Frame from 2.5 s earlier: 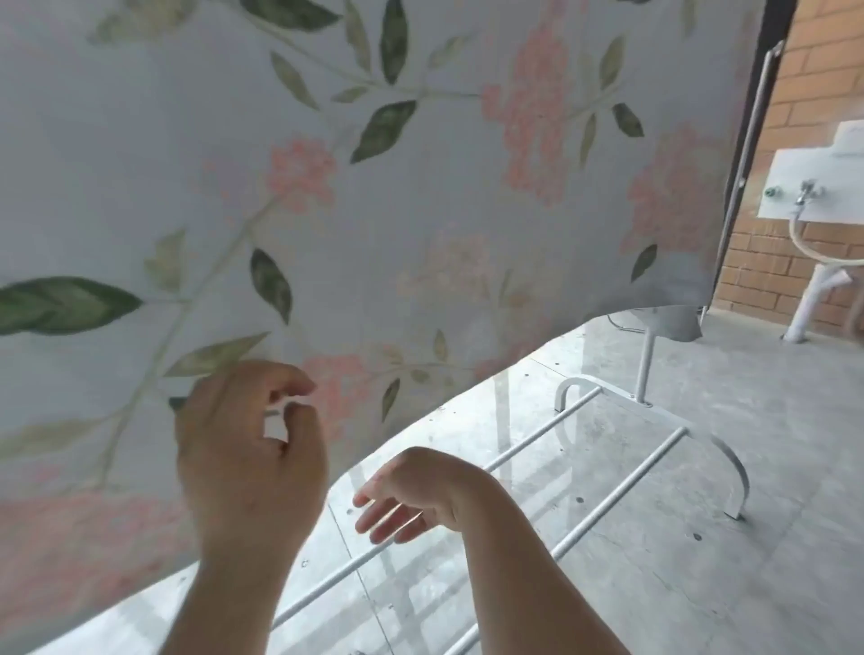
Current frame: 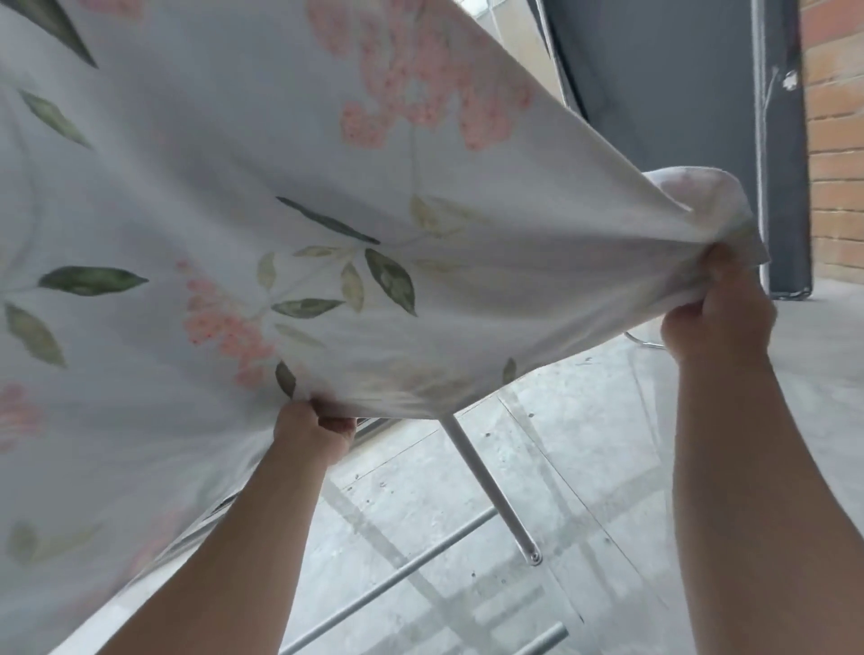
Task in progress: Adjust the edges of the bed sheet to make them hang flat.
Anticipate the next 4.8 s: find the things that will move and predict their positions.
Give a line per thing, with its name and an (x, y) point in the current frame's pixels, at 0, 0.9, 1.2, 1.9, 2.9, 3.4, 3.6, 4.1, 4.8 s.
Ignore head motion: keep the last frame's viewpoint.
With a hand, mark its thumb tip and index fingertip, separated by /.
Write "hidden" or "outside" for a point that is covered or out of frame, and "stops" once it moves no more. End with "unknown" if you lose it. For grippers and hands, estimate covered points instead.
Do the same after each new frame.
floral bed sheet: hidden (283, 192) (269, 172) (299, 162) hidden hidden hidden hidden hidden

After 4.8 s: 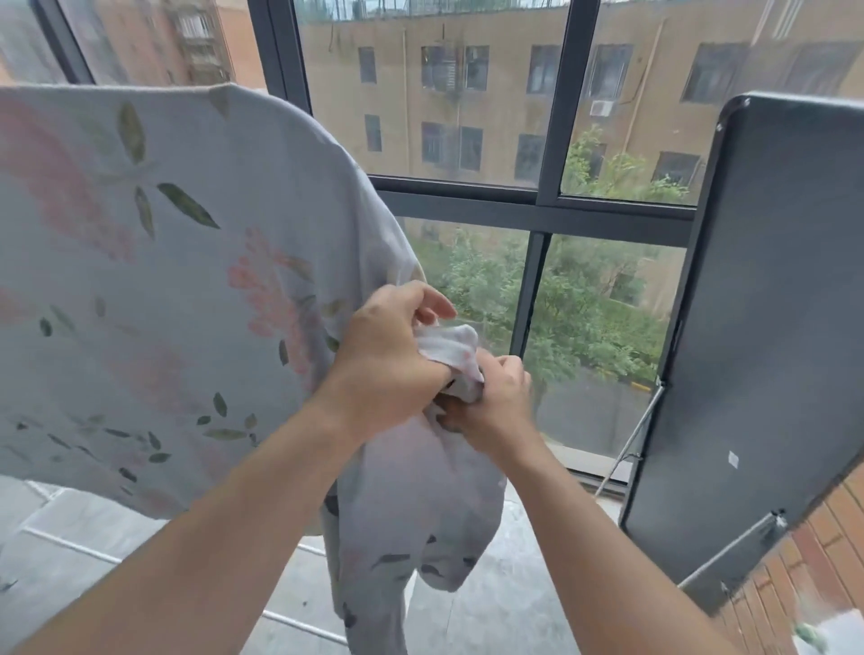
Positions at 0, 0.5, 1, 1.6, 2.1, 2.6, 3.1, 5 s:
floral bed sheet: (223, 317) (180, 297) (149, 266) (178, 332) (186, 286) (217, 208) (187, 230) (117, 240)
left hand: (461, 356)/(452, 313) (341, 285)/(363, 265) (307, 243)/(347, 223) (333, 145)/(345, 132) (317, 220)/(312, 190) (235, 34)/(264, 69) (113, 85)/(84, 63) outside
right hand: (430, 401)/(452, 367) (433, 298)/(432, 262) (428, 254)/(432, 235) (378, 99)/(369, 112) (379, 147)/(352, 135) outside/(185, 19) (162, 92)/(125, 68) outside

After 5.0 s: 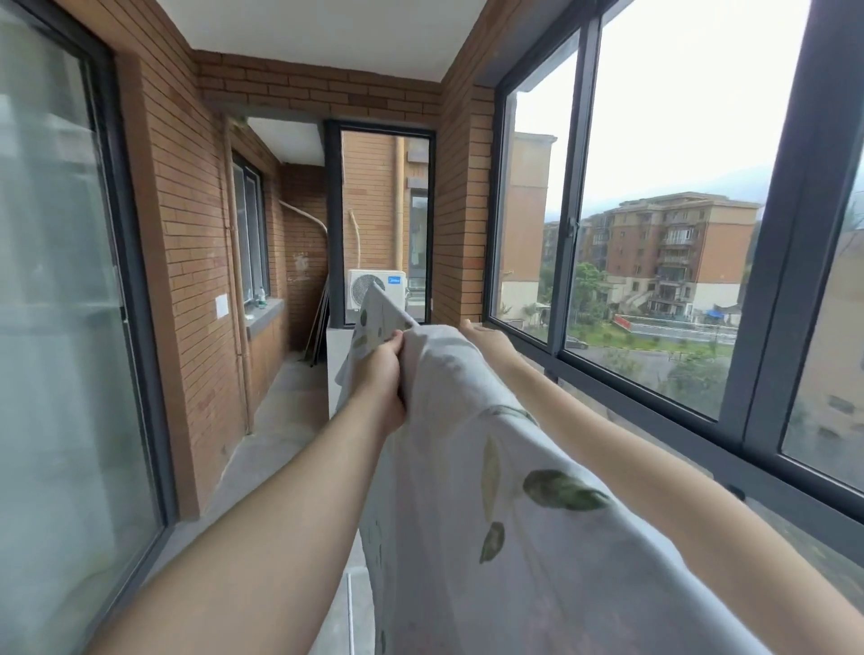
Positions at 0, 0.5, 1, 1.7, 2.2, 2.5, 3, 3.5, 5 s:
floral bed sheet: (473, 500) (509, 574) outside outside outside outside outside outside outside
left hand: (408, 331)/(424, 343) (454, 367)/(437, 357) (639, 608)/(577, 475) outside unknown

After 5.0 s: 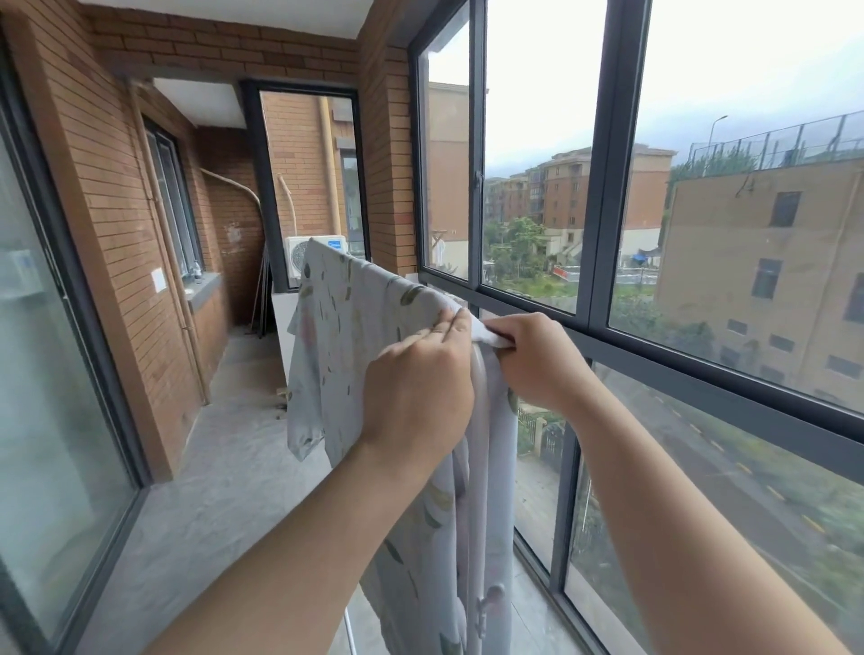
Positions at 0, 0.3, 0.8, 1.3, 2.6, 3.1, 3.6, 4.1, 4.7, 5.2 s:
floral bed sheet: (351, 392) (404, 442) (380, 419) (393, 420) (378, 394) (368, 390) (377, 404) (360, 403) (413, 431) (430, 436)
left hand: (437, 364)/(454, 328) (411, 309)/(423, 290) (386, 267)/(392, 272) (381, 262)/(380, 260) (357, 260)/(355, 268) (360, 256)/(364, 272) (377, 270)/(380, 281) (452, 216)/(423, 201) (442, 305)/(465, 323) (474, 301)/(510, 305)
right hand: (522, 356)/(500, 356) (484, 342)/(453, 319) (475, 317)/(454, 294) (518, 318)/(499, 311) (499, 323)/(481, 307) (494, 335)/(454, 318) (513, 265)/(491, 293) (429, 291)/(409, 276) (457, 294)/(471, 298) (530, 345)/(519, 325)

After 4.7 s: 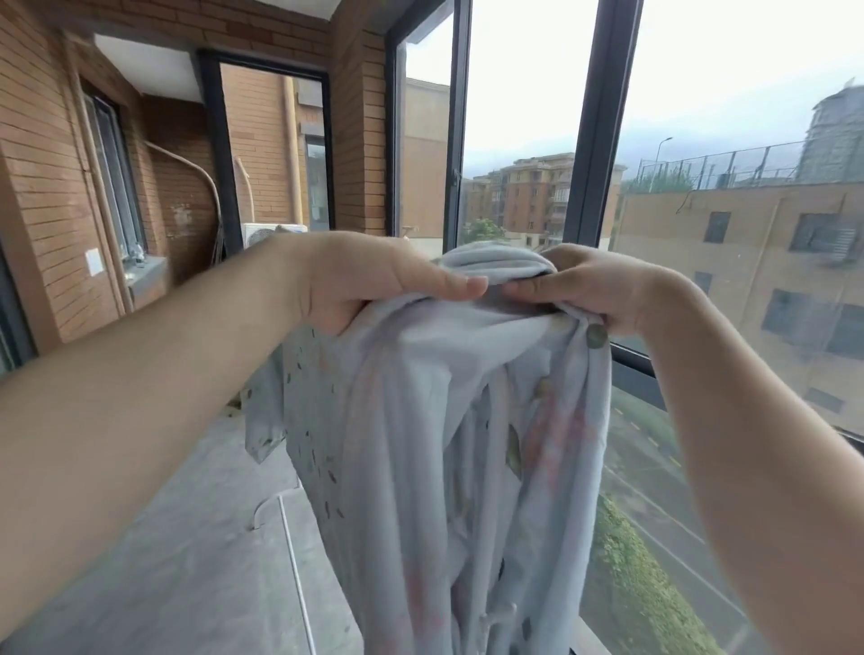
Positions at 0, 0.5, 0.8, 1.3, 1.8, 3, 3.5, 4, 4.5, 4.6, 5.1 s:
floral bed sheet: (439, 446) (462, 453) (472, 464) (432, 440) (377, 451) (417, 395) (397, 389) (406, 400) (452, 409) (459, 421) (450, 434)
left hand: (486, 310)/(496, 329) (525, 308)/(552, 312) (509, 361)/(538, 346) (489, 271)/(498, 287) (411, 294)/(439, 306) (355, 279)/(364, 289) (358, 290)/(369, 297) (363, 282)/(369, 289) (442, 372)/(425, 383) (445, 376)/(432, 398) (481, 481)/(449, 460)
right hand: (490, 298)/(493, 301) (573, 357)/(550, 333) (619, 392)/(560, 366) (577, 291)/(526, 260) (485, 317)/(477, 326) (382, 292)/(381, 296) (368, 271)/(363, 284) (372, 294)/(368, 301) (467, 368)/(478, 356) (486, 369)/(494, 371) (513, 460)/(530, 474)

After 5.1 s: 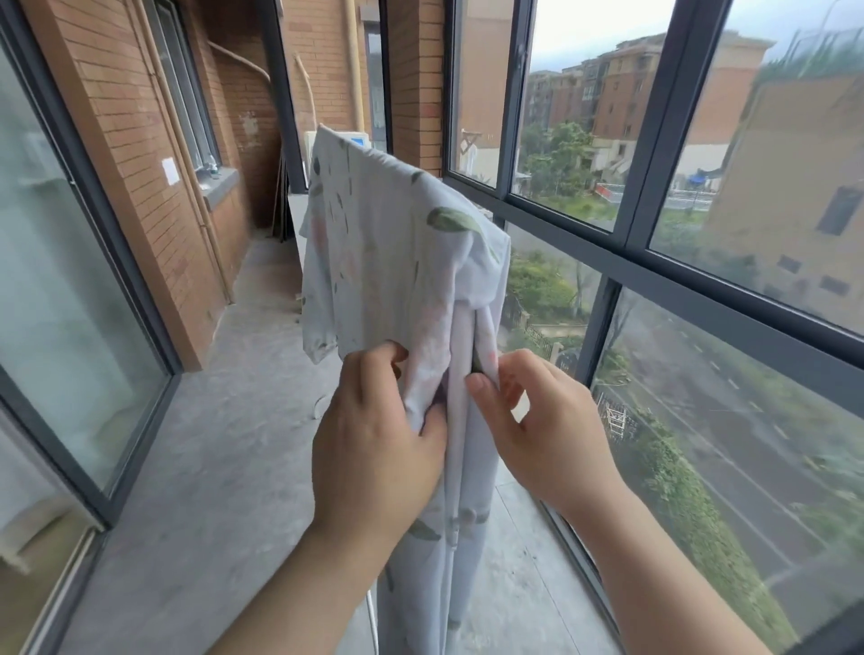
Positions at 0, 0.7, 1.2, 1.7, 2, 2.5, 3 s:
floral bed sheet: (412, 338) (466, 338) (484, 370) (475, 337) (497, 362) (491, 377) (495, 380)
left hand: (445, 391)/(404, 365) (432, 322)/(405, 265) (461, 224)/(468, 199) (426, 263)/(434, 203) (440, 315)/(435, 335) (354, 319)/(337, 264) (429, 289)/(423, 296)
right hand: (480, 373)/(504, 391) (484, 305)/(521, 260) (484, 259)/(486, 260) (509, 295)/(508, 286) (522, 325)/(543, 309) (583, 306)/(596, 290) (523, 303)/(578, 332)

